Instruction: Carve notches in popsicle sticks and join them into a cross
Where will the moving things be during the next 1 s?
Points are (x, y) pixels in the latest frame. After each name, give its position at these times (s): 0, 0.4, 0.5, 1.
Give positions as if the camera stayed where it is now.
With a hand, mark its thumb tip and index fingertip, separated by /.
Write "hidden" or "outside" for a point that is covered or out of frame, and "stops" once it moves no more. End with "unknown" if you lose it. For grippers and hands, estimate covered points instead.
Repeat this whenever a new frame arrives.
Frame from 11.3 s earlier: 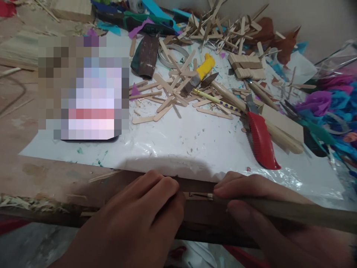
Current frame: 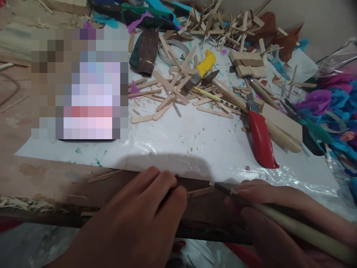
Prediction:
wooden-handled carving knife: (284, 223) (273, 222) (268, 222) (261, 233)
left hand: (158, 196)/(181, 207) (156, 200)/(181, 201) (157, 198)/(181, 201) (167, 197)/(181, 203)

